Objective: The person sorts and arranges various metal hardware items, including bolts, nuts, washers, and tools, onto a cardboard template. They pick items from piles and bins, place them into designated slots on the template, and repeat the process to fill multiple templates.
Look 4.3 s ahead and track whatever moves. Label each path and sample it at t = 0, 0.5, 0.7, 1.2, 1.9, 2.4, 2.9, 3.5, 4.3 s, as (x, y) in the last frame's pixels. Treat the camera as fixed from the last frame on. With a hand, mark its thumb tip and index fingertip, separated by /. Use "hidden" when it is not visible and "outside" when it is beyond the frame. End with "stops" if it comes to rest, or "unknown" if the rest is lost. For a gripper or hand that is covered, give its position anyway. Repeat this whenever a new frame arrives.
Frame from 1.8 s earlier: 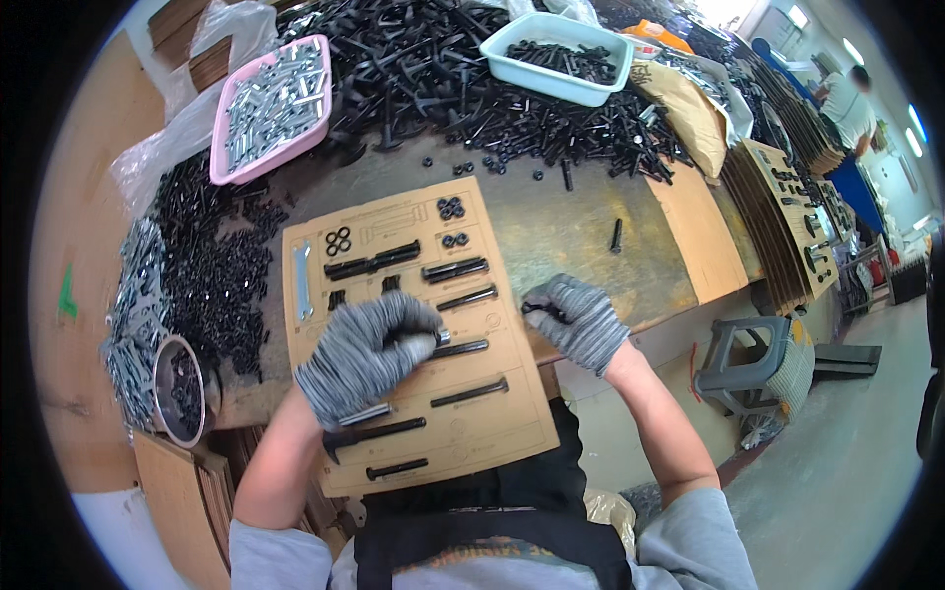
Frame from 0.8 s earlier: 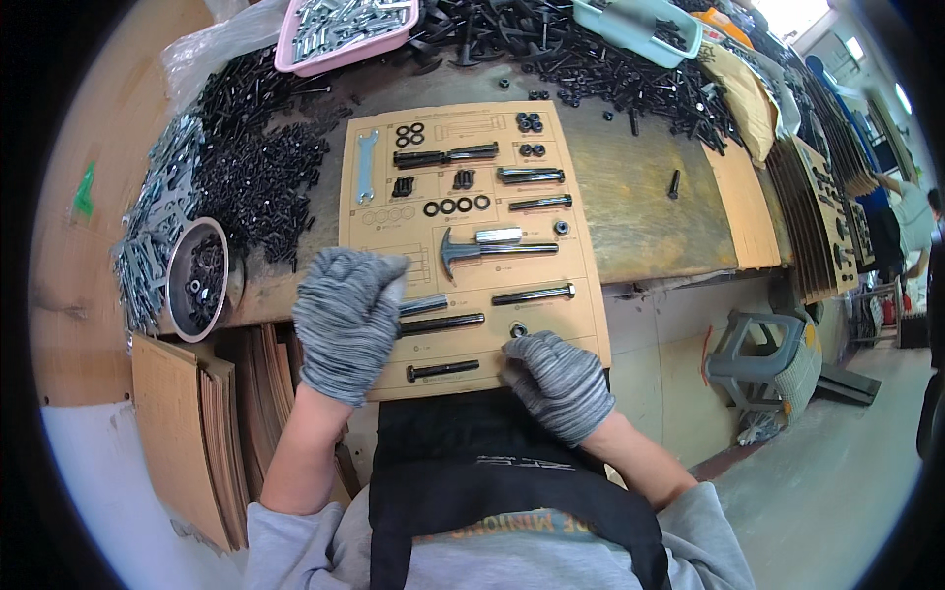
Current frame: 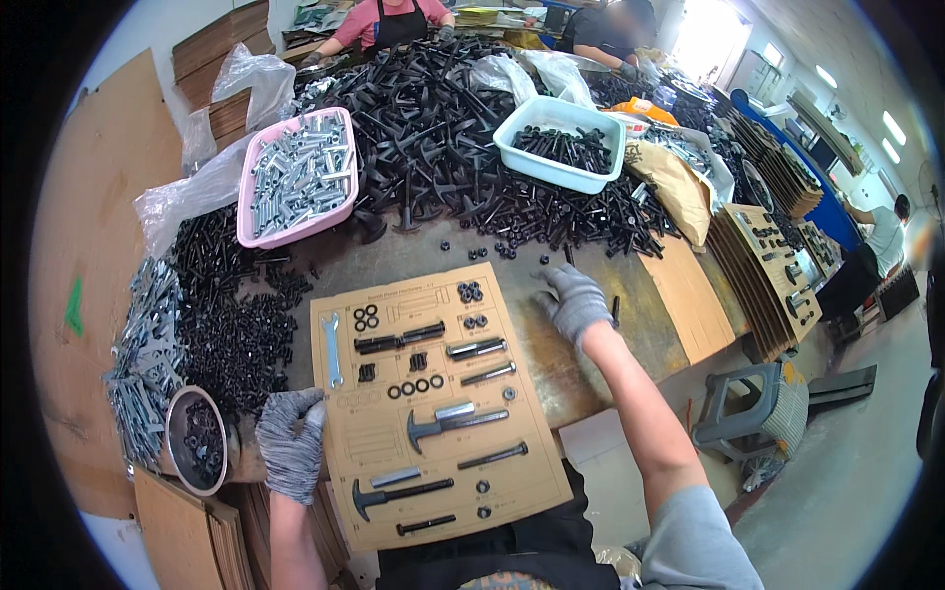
small bunch of black nuts: hidden hidden hidden (563, 334) (524, 298) (343, 402) (350, 401) (341, 404) (341, 404)
small bunch of black nuts: hidden hidden hidden hidden (565, 355) (552, 354) (370, 396) (361, 399) (361, 399)
left hand: (318, 411)/(315, 397) (409, 322)/(411, 310) (507, 309)/(506, 294) (547, 343)/(553, 325) (513, 307)/(512, 294) (348, 407)/(343, 393) (357, 407)/(352, 394) (308, 325)/(307, 309) (307, 281)/(304, 285)
right hand: (538, 295)/(535, 275) (519, 290)/(523, 279) (544, 333)/(546, 321) (541, 266)/(541, 261) (564, 348)/(568, 343) (557, 358)/(557, 348) (380, 399)/(378, 387) (534, 409)/(534, 395) (551, 484)/(557, 468)

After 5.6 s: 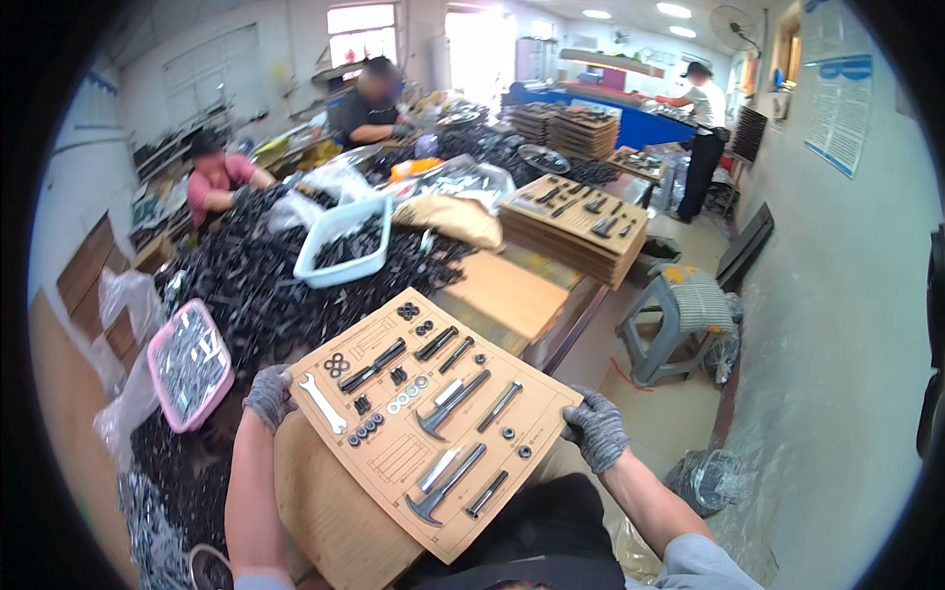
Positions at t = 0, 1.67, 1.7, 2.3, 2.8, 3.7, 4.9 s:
cardboard template filled with hardware: (425, 413) (569, 224) (563, 220) (579, 206) stops
printed cardboard template: (347, 509) (347, 509) (347, 509) (355, 483) (372, 467) (364, 489) (362, 483)
left hand: (288, 370)/(300, 368) (467, 209)/(463, 209) (458, 203)/(454, 203) (344, 430)/(335, 417) (317, 522)/(303, 513) (290, 518)/(269, 506) (293, 476)/(286, 458)
right hand: (565, 407)/(567, 388) (645, 209)/(643, 205) (637, 206)/(635, 201) (490, 388)/(483, 375) (438, 456)/(429, 429) (411, 387)/(409, 370) (325, 432)/(324, 422)

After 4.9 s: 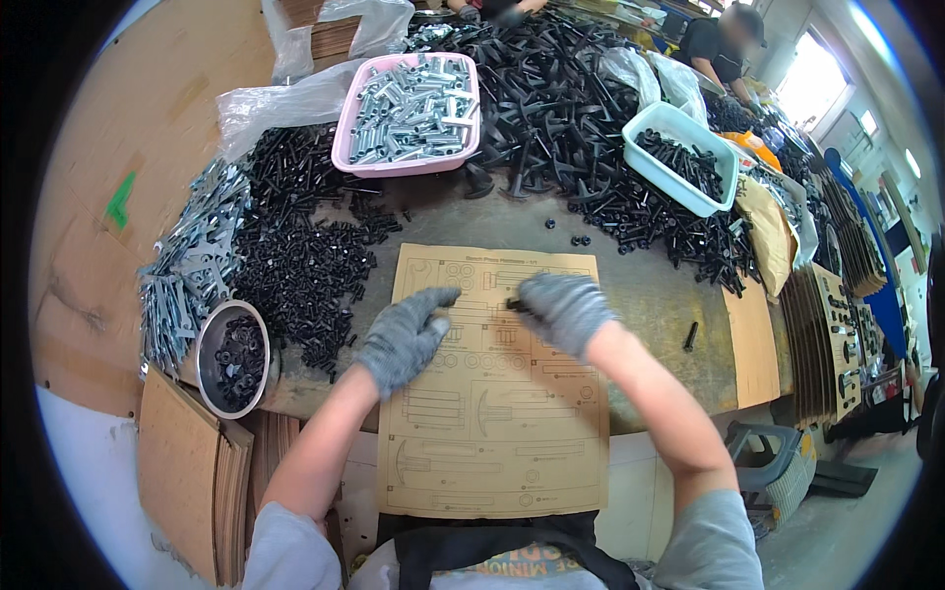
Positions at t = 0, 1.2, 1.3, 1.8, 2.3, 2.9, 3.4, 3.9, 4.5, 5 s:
bunch of long black bolts: (518, 304) (452, 315) (456, 314) (463, 311) (462, 313) (462, 313) (470, 308) stops
bunch of long black bolts: hidden hidden hidden hidden (534, 363) (520, 362) (520, 305) stops
single black bolt: (690, 336) hidden hidden (677, 329) (512, 345) (512, 356) hidden hidden hidden hidden
left hand: (450, 327)/(457, 299) (450, 329)/(444, 307) (452, 328)/(447, 306) (464, 323)/(452, 303) (512, 357)/(506, 358) (487, 357)/(482, 334) (471, 320)/(465, 304) (473, 319)/(469, 301) (351, 283)/(353, 263) (424, 322)/(431, 310)
right hand: (526, 312)/(535, 301) (637, 250)/(632, 239) (649, 251)/(648, 239) (677, 336)/(684, 344) (521, 368)/(524, 358) (529, 365)/(533, 351) (521, 314)/(522, 299) (514, 317)/(516, 301) (595, 316)/(602, 295) (577, 338)/(578, 324)

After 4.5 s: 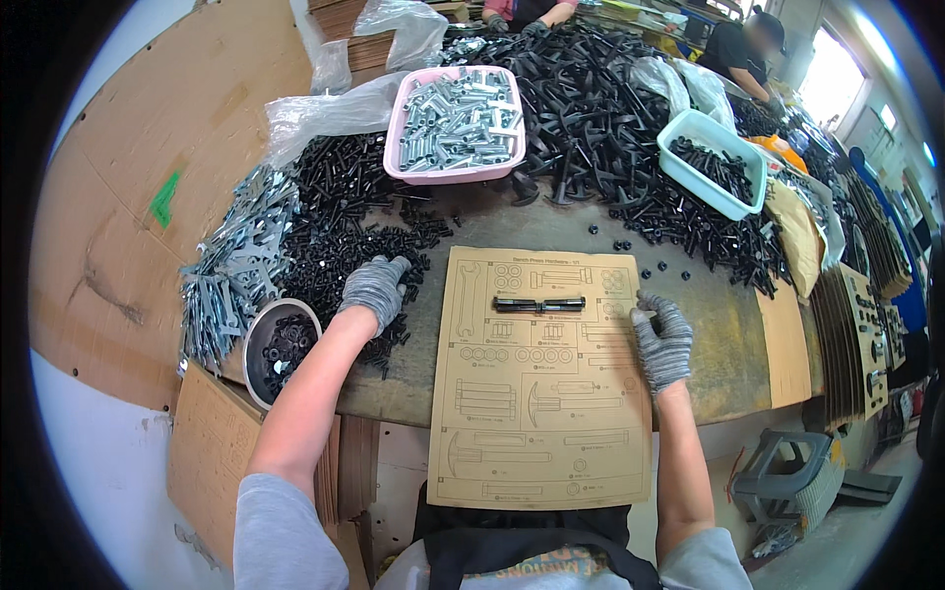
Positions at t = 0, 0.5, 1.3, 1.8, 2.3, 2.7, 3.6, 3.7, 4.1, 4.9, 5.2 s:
bunch of short black screws: hidden (481, 319) (550, 362) (543, 344) (556, 338) (565, 338) (557, 340) (545, 338) (553, 334) stops
left hand: (400, 286)/(401, 266) (475, 321)/(481, 310) (543, 355)/(547, 321) (531, 353)/(534, 323) (534, 359)/(533, 350) (560, 355)/(552, 342) (538, 349)/(526, 338) (545, 352)/(532, 338) (555, 349)/(547, 323) (544, 348)/(537, 326) (528, 381)/(519, 367)
right hand: (635, 315)/(642, 296) (620, 335)/(621, 323) (570, 356)/(572, 352) (565, 335)/(569, 330) (568, 336)/(571, 329) (572, 334)/(572, 328) (565, 329)/(566, 322) (560, 334)/(560, 326) (567, 335)/(568, 328) (571, 345)/(570, 333) (556, 375)/(558, 368)

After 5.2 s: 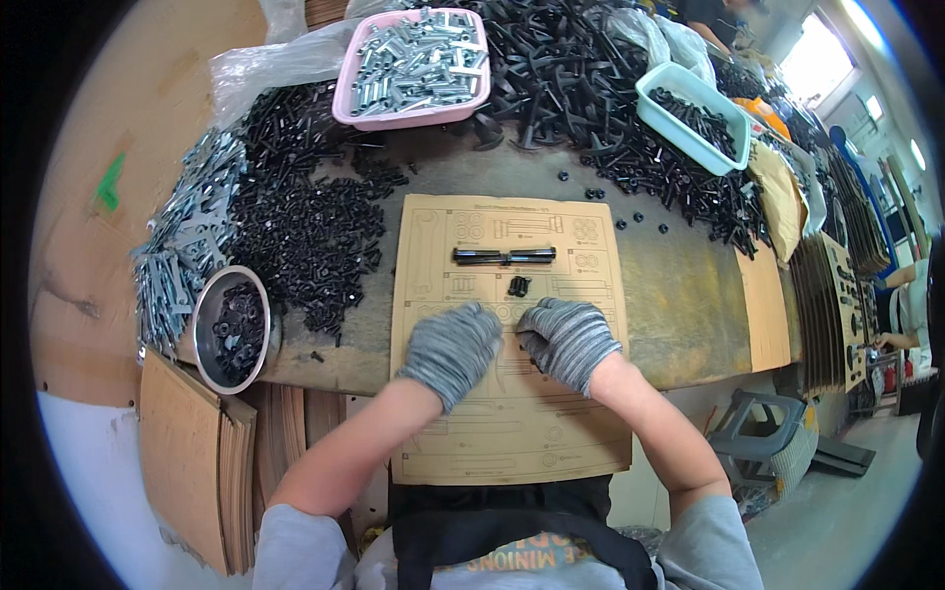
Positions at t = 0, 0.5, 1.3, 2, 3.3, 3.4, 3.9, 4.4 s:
bunch of short black screws: (512, 338) (465, 288) stops
left hand: (496, 342)/(486, 327) (470, 308)/(453, 292) (417, 277)/(405, 271) (464, 305)/(450, 276) (203, 237)/(206, 221) (207, 231)/(213, 213) (203, 239)/(207, 227) (198, 183)/(194, 184)
right hand: (527, 335)/(529, 327) (482, 284)/(487, 281) (492, 299)/(494, 295) (485, 275)/(482, 267) (578, 340)/(578, 334) (582, 349)/(581, 344) (606, 365)/(605, 354) (559, 323)/(561, 316)

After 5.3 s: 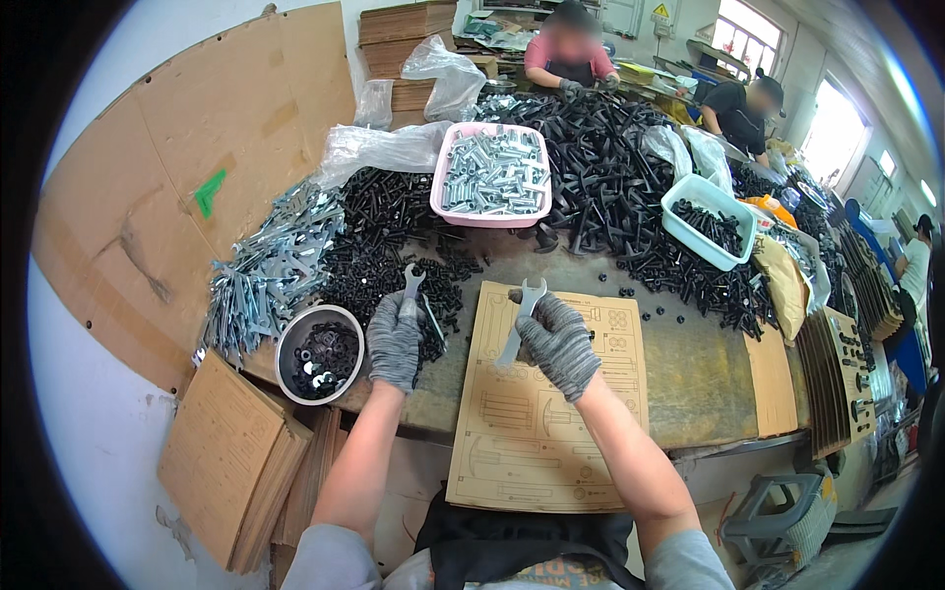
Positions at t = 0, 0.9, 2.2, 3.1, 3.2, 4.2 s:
flat silver wrench: (520, 323) (530, 396) (507, 316) (502, 322) stops
flat silver wrench: (409, 292) (440, 316) stops
left hand: (414, 300)/(420, 296) (523, 370)/(556, 381) (491, 355)/(484, 342) (489, 358)/(471, 342) (481, 360)/(465, 341) (401, 249)/(392, 229)
right hand: (519, 320)/(514, 299) (550, 354)/(545, 341) (520, 292)/(520, 292) (551, 286)/(551, 266) (578, 292)/(580, 271) (661, 383)/(661, 375)

